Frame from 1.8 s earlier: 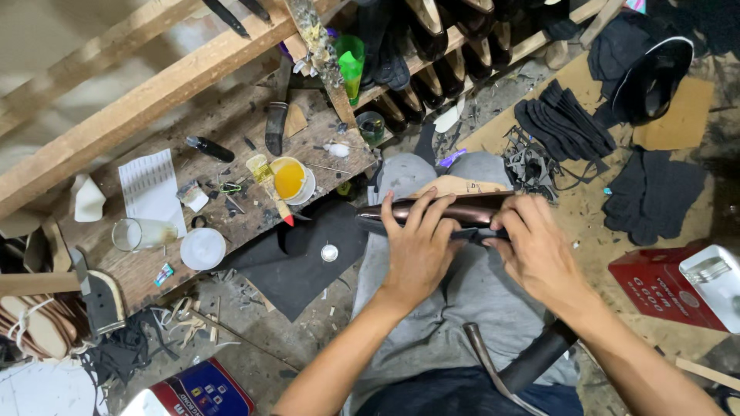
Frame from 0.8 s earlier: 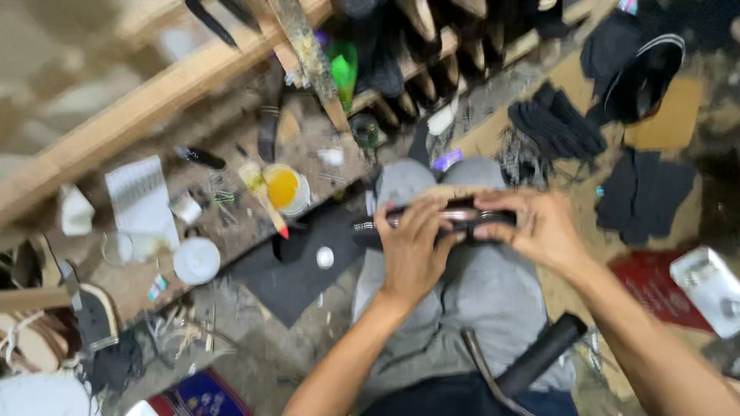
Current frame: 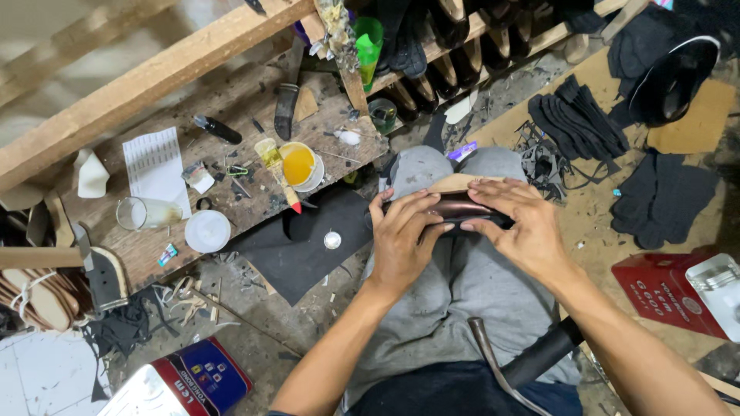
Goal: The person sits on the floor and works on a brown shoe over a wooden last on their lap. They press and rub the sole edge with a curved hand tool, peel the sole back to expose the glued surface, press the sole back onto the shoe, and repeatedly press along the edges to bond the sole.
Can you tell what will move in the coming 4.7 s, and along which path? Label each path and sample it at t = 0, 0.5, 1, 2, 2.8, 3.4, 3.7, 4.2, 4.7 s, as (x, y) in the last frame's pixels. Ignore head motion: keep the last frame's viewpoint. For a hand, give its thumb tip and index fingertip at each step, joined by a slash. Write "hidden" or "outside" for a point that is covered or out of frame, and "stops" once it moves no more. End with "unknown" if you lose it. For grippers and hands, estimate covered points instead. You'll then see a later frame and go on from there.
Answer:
brown shoe with black sole on wooden last: (456, 207) (452, 209) (441, 217) (437, 234) (457, 226) (469, 225) (461, 221) (453, 222) (438, 215)
left hand: (446, 226)/(436, 221) (437, 229)/(431, 213) (424, 243)/(415, 222) (419, 267)/(408, 223) (436, 269)/(435, 227) (448, 266)/(449, 237) (434, 260)/(433, 223) (423, 245)/(421, 222) (417, 242)/(408, 229)
right hand: (465, 228)/(472, 193) (456, 225)/(465, 191) (445, 240)/(449, 202) (436, 267)/(434, 245) (446, 253)/(457, 243) (452, 266)/(465, 252) (448, 257)/(456, 243) (437, 256)/(460, 204) (445, 246)/(438, 196)

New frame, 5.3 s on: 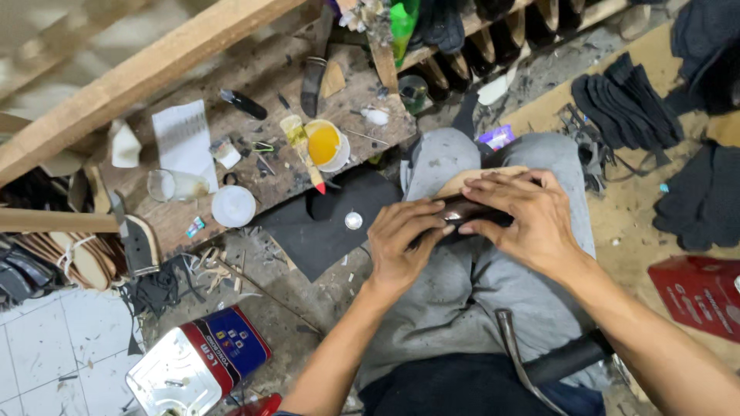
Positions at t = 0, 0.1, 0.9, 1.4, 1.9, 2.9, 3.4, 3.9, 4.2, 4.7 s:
brown shoe with black sole on wooden last: (467, 210) (461, 208) (454, 213) (455, 216) (461, 191) (491, 283) (492, 286) (490, 280) (487, 285) (501, 324)
curved metal hammer with black handle: (541, 370) (541, 370) (541, 370) (541, 370) (541, 370) (541, 370) (541, 370) (541, 370) (548, 384) (634, 372)
left hand: (448, 230)/(438, 218) (447, 227)/(433, 210) (406, 224)/(412, 202) (389, 192)/(389, 169) (467, 224)/(459, 184) (484, 262)/(479, 233) (485, 263)/(480, 235) (467, 249)/(499, 221) (465, 253)/(485, 234) (504, 302)/(497, 260)
right hand: (465, 229)/(467, 188) (461, 231)/(462, 193) (456, 229)/(448, 186) (487, 254)/(468, 182) (479, 274)/(489, 204) (498, 256)/(495, 231) (506, 256)/(500, 228) (554, 313)/(534, 305) (572, 403)/(545, 369) (605, 370)/(604, 338)

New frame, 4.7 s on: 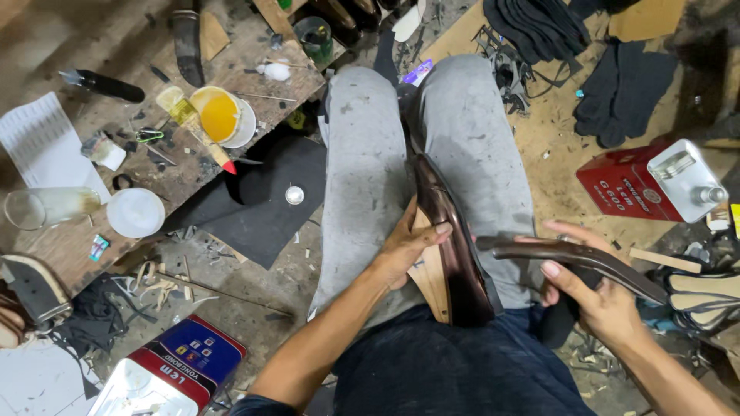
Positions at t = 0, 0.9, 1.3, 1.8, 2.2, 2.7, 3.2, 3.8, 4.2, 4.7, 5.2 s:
brown shoe with black sole on wooden last: (451, 252) (437, 221) (430, 199) (434, 204) (439, 216) (433, 217) (425, 205) (425, 190) (425, 192) (453, 137) (465, 156)
curved metal hammer with black handle: (575, 261) (529, 199) (511, 144) (493, 92) (527, 135) (549, 203) (519, 171) (515, 119) (502, 64) (577, 138) (602, 227)
left hand: (449, 229)/(436, 191) (427, 195)/(408, 180) (426, 179)/(410, 161) (426, 187)/(407, 172) (442, 202)/(397, 143) (435, 120)/(457, 138) (417, 94)/(449, 133) (414, 91)/(449, 126) (415, 98)/(446, 129) (443, 35)/(507, 57) (472, 63)/(511, 114)
right hand: (550, 267)/(545, 237) (492, 203)/(488, 195) (471, 158)/(471, 152) (444, 120)/(440, 110) (493, 137)/(475, 124) (525, 198)/(514, 184) (492, 169)/(484, 156) (479, 127)/(476, 124) (450, 100)/(443, 95) (566, 141)/(552, 109) (551, 215)/(557, 186)

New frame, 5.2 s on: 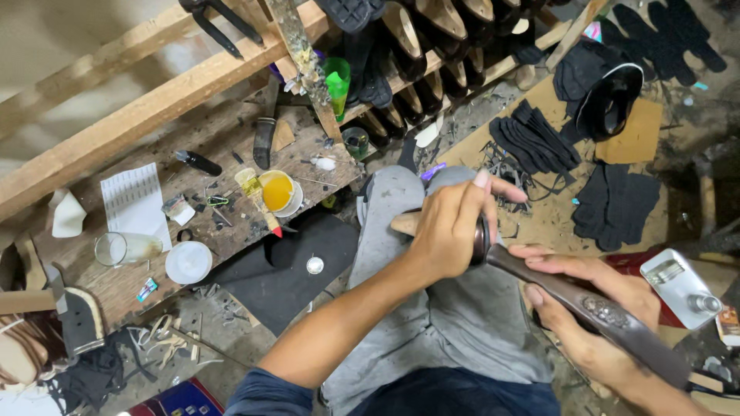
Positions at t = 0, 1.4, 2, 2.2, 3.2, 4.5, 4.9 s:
brown shoe with black sole on wooden last: (474, 240) (425, 241) (430, 275) (444, 277) (444, 262) (444, 258) (448, 263)
curved metal hammer with black handle: (587, 307) (587, 303) (542, 352) (573, 363) (557, 332) (515, 232) (527, 234)
left hand: (478, 178)/(509, 213) (487, 241)/(513, 255) (439, 278)/(420, 260) (456, 281)/(452, 277) (458, 285)/(432, 263) (455, 280)/(444, 259) (457, 286)/(450, 262)
right hand: (547, 295)/(550, 272) (523, 288)/(516, 264) (530, 354)/(515, 330) (552, 365)/(536, 343) (518, 317)/(513, 306) (478, 234)/(479, 226) (501, 231)/(497, 224)

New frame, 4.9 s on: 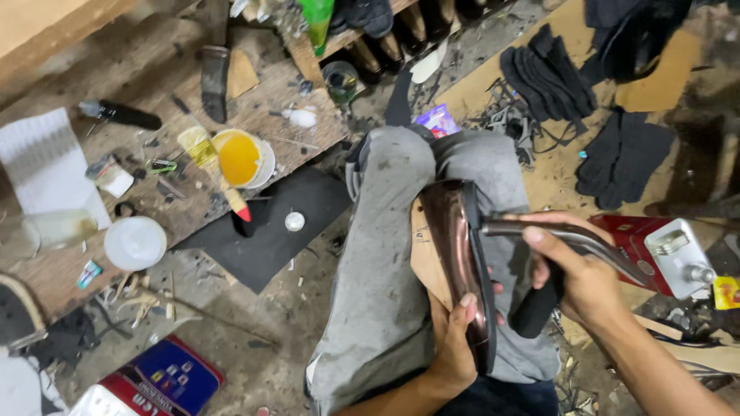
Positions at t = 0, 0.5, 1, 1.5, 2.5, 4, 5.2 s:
brown shoe with black sole on wooden last: (456, 263) (454, 252) (456, 261) (452, 295) (458, 303) (511, 338) (449, 266)
curved metal hammer with black handle: (562, 243) (554, 215) (556, 202) (561, 281) (610, 306) (671, 415) (569, 358)
left hand: (466, 296)/(456, 260) (470, 284)/(456, 248) (467, 297)/(460, 258) (464, 243)/(469, 228) (472, 227)/(482, 227) (514, 332)/(523, 325) (453, 293)/(458, 278)
right hand: (529, 236)/(521, 223) (509, 217)/(507, 203) (522, 182)/(508, 178) (542, 269)/(519, 250) (539, 271)/(523, 247) (596, 346)/(574, 311) (535, 336)/(519, 324)

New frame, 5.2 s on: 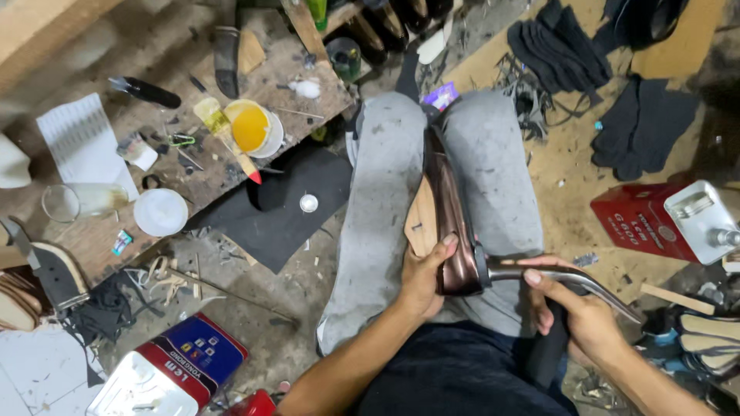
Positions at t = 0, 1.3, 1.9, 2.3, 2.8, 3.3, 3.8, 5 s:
brown shoe with black sole on wooden last: (446, 217) (447, 207) (451, 205) (453, 207) (443, 210) (433, 197) (448, 160) (451, 139)
curved metal hammer with black handle: (560, 284) (541, 234) (539, 172) (535, 132) (517, 99) (500, 325) (510, 326) (510, 326)
left hand: (451, 241)/(456, 230) (454, 238)/(443, 218) (456, 233)/(443, 214) (460, 234)/(446, 216) (450, 235)/(442, 214) (405, 259)/(398, 201) (335, 184)/(326, 114) (397, 190)/(342, 107)
right hand: (531, 276)/(517, 268) (509, 228)/(505, 218) (495, 169)/(495, 160) (482, 145)/(482, 135) (462, 126)/(461, 122) (502, 346)/(468, 322) (540, 193)/(583, 126) (538, 149)/(549, 101)

